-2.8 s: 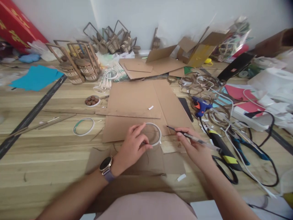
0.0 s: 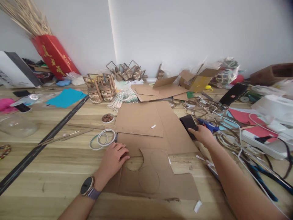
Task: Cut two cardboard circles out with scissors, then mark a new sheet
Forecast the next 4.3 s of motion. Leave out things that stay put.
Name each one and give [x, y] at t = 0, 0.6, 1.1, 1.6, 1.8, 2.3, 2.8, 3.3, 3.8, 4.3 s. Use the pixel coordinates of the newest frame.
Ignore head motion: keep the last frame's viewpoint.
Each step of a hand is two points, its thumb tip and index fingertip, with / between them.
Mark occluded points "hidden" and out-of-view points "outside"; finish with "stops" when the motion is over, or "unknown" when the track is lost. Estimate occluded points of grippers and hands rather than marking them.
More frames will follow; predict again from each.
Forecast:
marker pen: [116, 138] [116, 138] [116, 138] [116, 138] [116, 138] [116, 138] [116, 138] [138, 142] [156, 135] [165, 124]
smartphone: hidden [213, 130] [209, 134] [206, 133] [201, 129] [192, 122] [191, 123] stops
left hand: [128, 154]/[128, 153] [128, 156]/[129, 152] [127, 156]/[128, 152] [127, 157]/[129, 153] [127, 156]/[128, 153] [126, 153]/[128, 152] [116, 153]/[127, 151] [131, 161]/[142, 166] [138, 149]/[142, 140] [141, 146]/[139, 135]

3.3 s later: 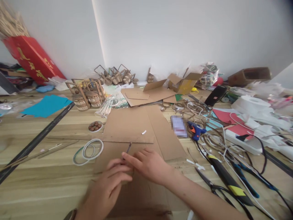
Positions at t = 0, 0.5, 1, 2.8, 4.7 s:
marker pen: [128, 150] [147, 140] [156, 128] [149, 128] [142, 133]
cardboard piece with traced circles: [140, 196] [140, 196] [140, 196] [140, 196] [138, 163]
left hand: [118, 175]/[131, 180] [127, 161]/[131, 150] [131, 155]/[129, 142] [133, 155]/[130, 142] outside
right hand: [134, 163]/[125, 157] [138, 133]/[139, 133] [135, 130]/[135, 130] [133, 132]/[133, 129] [160, 142]/[162, 146]

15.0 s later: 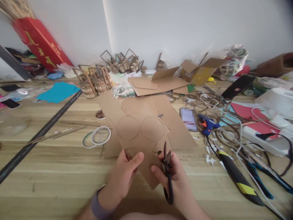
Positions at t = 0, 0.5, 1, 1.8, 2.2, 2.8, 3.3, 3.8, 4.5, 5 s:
cardboard piece with traced circles: [135, 131] [134, 131] [140, 136] [143, 136] [146, 138] [146, 138] [145, 139] [146, 140] [148, 142] [145, 146]
black scissors: [168, 174] [177, 183] [171, 171] [173, 175] [173, 176] [172, 174] [170, 173] [167, 173] [168, 174] [174, 168]
left hand: [141, 147]/[141, 137] [141, 150]/[138, 143] [138, 147]/[141, 147] [145, 154]/[145, 151] [148, 161]/[150, 154] [149, 162]/[150, 155] [148, 161]/[148, 155] [152, 164]/[152, 156] [154, 168]/[156, 158] [137, 146]/[137, 160]
right hand: [152, 165]/[159, 161] [163, 185]/[156, 173] [161, 170]/[152, 168] [158, 179]/[154, 175] [160, 180]/[151, 176] [155, 183]/[157, 181] [152, 177]/[153, 177] [158, 180]/[164, 182] [156, 179]/[168, 187] [163, 168]/[177, 182]

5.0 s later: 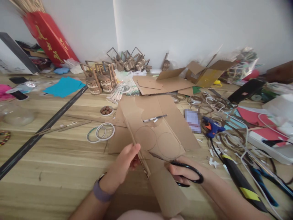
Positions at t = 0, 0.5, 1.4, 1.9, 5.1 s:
cardboard piece with traced circles: [150, 144] [144, 144] [123, 136] [125, 138] [133, 153]
black scissors: [179, 167] [179, 162] [166, 179] [167, 180] [161, 178]
left hand: [142, 144]/[141, 157] [134, 140]/[126, 155] [132, 140]/[136, 159] [132, 142]/[137, 159] [139, 154]/[142, 169]
right hand: [168, 166]/[181, 182] [179, 164]/[175, 173] [166, 164]/[151, 181] [168, 165]/[152, 182] [156, 163]/[145, 178]

